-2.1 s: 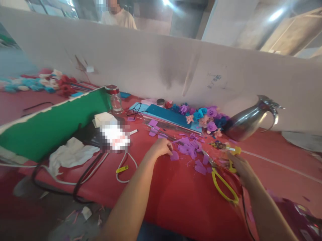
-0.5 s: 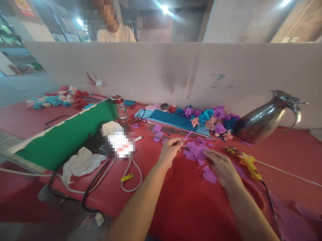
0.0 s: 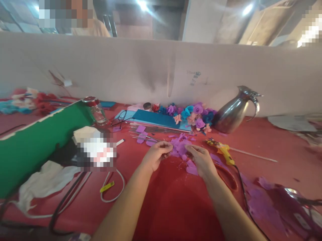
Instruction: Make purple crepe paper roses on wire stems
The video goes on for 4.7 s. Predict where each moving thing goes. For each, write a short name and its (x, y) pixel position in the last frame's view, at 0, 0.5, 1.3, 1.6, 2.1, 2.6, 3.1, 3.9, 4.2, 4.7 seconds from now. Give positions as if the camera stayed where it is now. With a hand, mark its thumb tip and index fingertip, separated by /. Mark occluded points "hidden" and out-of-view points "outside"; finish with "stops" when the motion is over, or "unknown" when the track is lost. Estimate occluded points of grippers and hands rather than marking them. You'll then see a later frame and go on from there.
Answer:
wire stem with purple paper tip: (172, 144) (175, 148) (177, 148) (178, 149) (178, 149) (177, 149) (177, 149) (181, 147) (173, 141) (171, 141)
purple crepe paper petal: (182, 149) (186, 146) (189, 145) (189, 146) (189, 146) (187, 148) (186, 147) (190, 145) (178, 137) (177, 137)
left hand: (174, 148)/(171, 148) (177, 150)/(173, 148) (179, 152)/(176, 145) (181, 152)/(177, 148) (181, 152)/(177, 148) (179, 151)/(177, 147) (179, 151)/(176, 151) (181, 151)/(178, 151) (174, 143)/(172, 144) (173, 144)/(172, 144)
right hand: (185, 146)/(184, 148) (186, 144)/(183, 147) (187, 143)/(183, 145) (187, 144)/(184, 146) (187, 144)/(184, 147) (184, 145)/(183, 148) (184, 146)/(180, 149) (186, 145)/(184, 148) (174, 153)/(173, 155) (179, 150)/(177, 153)

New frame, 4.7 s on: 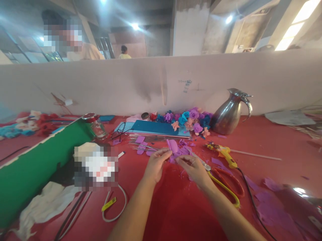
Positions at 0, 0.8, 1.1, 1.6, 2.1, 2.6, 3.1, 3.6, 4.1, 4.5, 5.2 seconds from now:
wire stem with purple paper tip: (170, 149) (170, 150) (168, 151) (168, 152) (169, 152) (169, 155) (170, 154) (170, 154) (168, 150) (170, 149) (177, 152)
purple crepe paper petal: (173, 147) (171, 146) (167, 148) (167, 149) (168, 150) (168, 153) (169, 153) (169, 153) (168, 150) (170, 148) hidden
left hand: (172, 153)/(171, 153) (172, 153)/(169, 153) (171, 155)/(167, 154) (172, 157)/(169, 155) (173, 158)/(171, 154) (174, 157)/(170, 155) (173, 158)/(171, 158) (175, 160)/(171, 159) (174, 157)/(171, 157) (175, 156)/(176, 156) (179, 159)/(177, 159)
right hand: (179, 158)/(177, 162) (179, 161)/(173, 161) (175, 162)/(171, 162) (174, 164)/(172, 163) (175, 164)/(172, 164) (175, 163)/(173, 164) (176, 163)/(174, 164) (174, 165)/(173, 167) (172, 165)/(171, 166) (174, 163)/(173, 164) (181, 157)/(178, 155)

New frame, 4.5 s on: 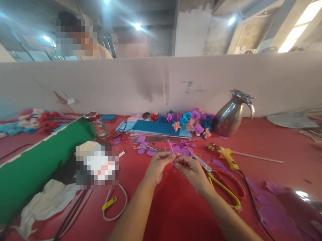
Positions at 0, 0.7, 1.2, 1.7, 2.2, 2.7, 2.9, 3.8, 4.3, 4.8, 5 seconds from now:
wire stem with purple paper tip: (172, 149) (178, 152) (182, 157) (182, 158) (182, 158) (183, 156) (181, 158) (177, 159) (175, 157) (178, 155) (179, 156)
left hand: (177, 156)/(178, 156) (180, 159)/(179, 160) (184, 163)/(185, 165) (184, 162)/(183, 165) (183, 161)/(184, 165) (181, 159)/(182, 157) (180, 160)/(181, 157) (177, 158)/(176, 156) (172, 154)/(171, 155) (180, 161)/(178, 156) (182, 161)/(183, 161)
right hand: (175, 163)/(174, 164) (182, 157)/(179, 155) (178, 161)/(177, 160) (179, 161)/(179, 160) (179, 161)/(180, 160) (181, 159)/(182, 163) (181, 159)/(182, 165) (178, 162)/(178, 168) (177, 161)/(175, 165) (178, 162)/(178, 164) (180, 162)/(180, 162)

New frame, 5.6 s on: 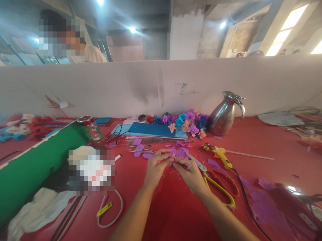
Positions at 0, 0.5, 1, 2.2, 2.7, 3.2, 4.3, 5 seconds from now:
wire stem with purple paper tip: (172, 154) (172, 156) (172, 157) (146, 143) (149, 149) (159, 152) (136, 151) (122, 150)
left hand: (173, 159)/(173, 156) (171, 158)/(174, 156) (172, 157)/(174, 156) (150, 148)/(151, 150) (145, 156)/(147, 156) (172, 160)/(174, 157) (136, 158)/(137, 156) (134, 154)/(135, 151)
right hand: (172, 163)/(168, 161) (180, 161)/(180, 157) (178, 161)/(180, 157) (189, 163)/(189, 169) (171, 172)/(167, 173) (174, 159)/(173, 163) (180, 163)/(178, 166) (153, 156)/(147, 157)

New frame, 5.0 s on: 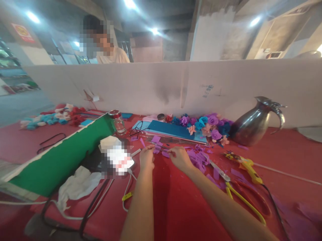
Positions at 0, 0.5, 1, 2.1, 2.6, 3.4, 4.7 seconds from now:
wire stem with purple paper tip: (143, 143) (149, 143) (149, 143) (171, 145) (170, 147) (171, 148) (182, 154)
purple crepe paper petal: (158, 146) (158, 146) (158, 143) (181, 162) (185, 159) (183, 160) (187, 174)
left hand: (153, 148)/(154, 146) (155, 152)/(157, 148) (155, 151)/(156, 148) (179, 157)/(178, 158) (172, 159)/(174, 159) (174, 160)/(175, 159) (185, 172)/(184, 168)
right hand: (171, 154)/(166, 153) (165, 145)/(161, 144) (163, 145)/(161, 144) (183, 161)/(181, 157) (190, 159)/(188, 154) (187, 159)/(186, 157) (249, 163)/(255, 170)

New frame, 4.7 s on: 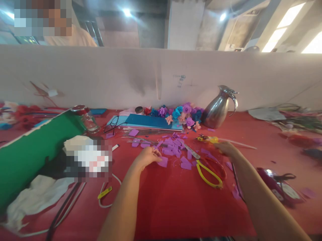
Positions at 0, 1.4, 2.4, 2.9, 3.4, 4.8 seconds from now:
yellow hot glue gun: (213, 141) (184, 158) (211, 140) (216, 144) stops
wire stem with purple paper tip: (158, 145) (161, 149) (160, 145) (165, 142) hidden (170, 145)
purple crepe paper petal: (163, 162) (162, 161) (163, 158) (166, 157) (176, 142) (177, 142)
left hand: (162, 160)/(161, 158) (159, 164)/(159, 159) (159, 157)/(162, 157) (166, 155)/(167, 144) unknown
right hand: (213, 143)/(217, 148) (185, 166)/(182, 159) (207, 145)/(208, 149) (171, 155)/(166, 152) (180, 140)/(177, 141) (182, 138)/(179, 139)

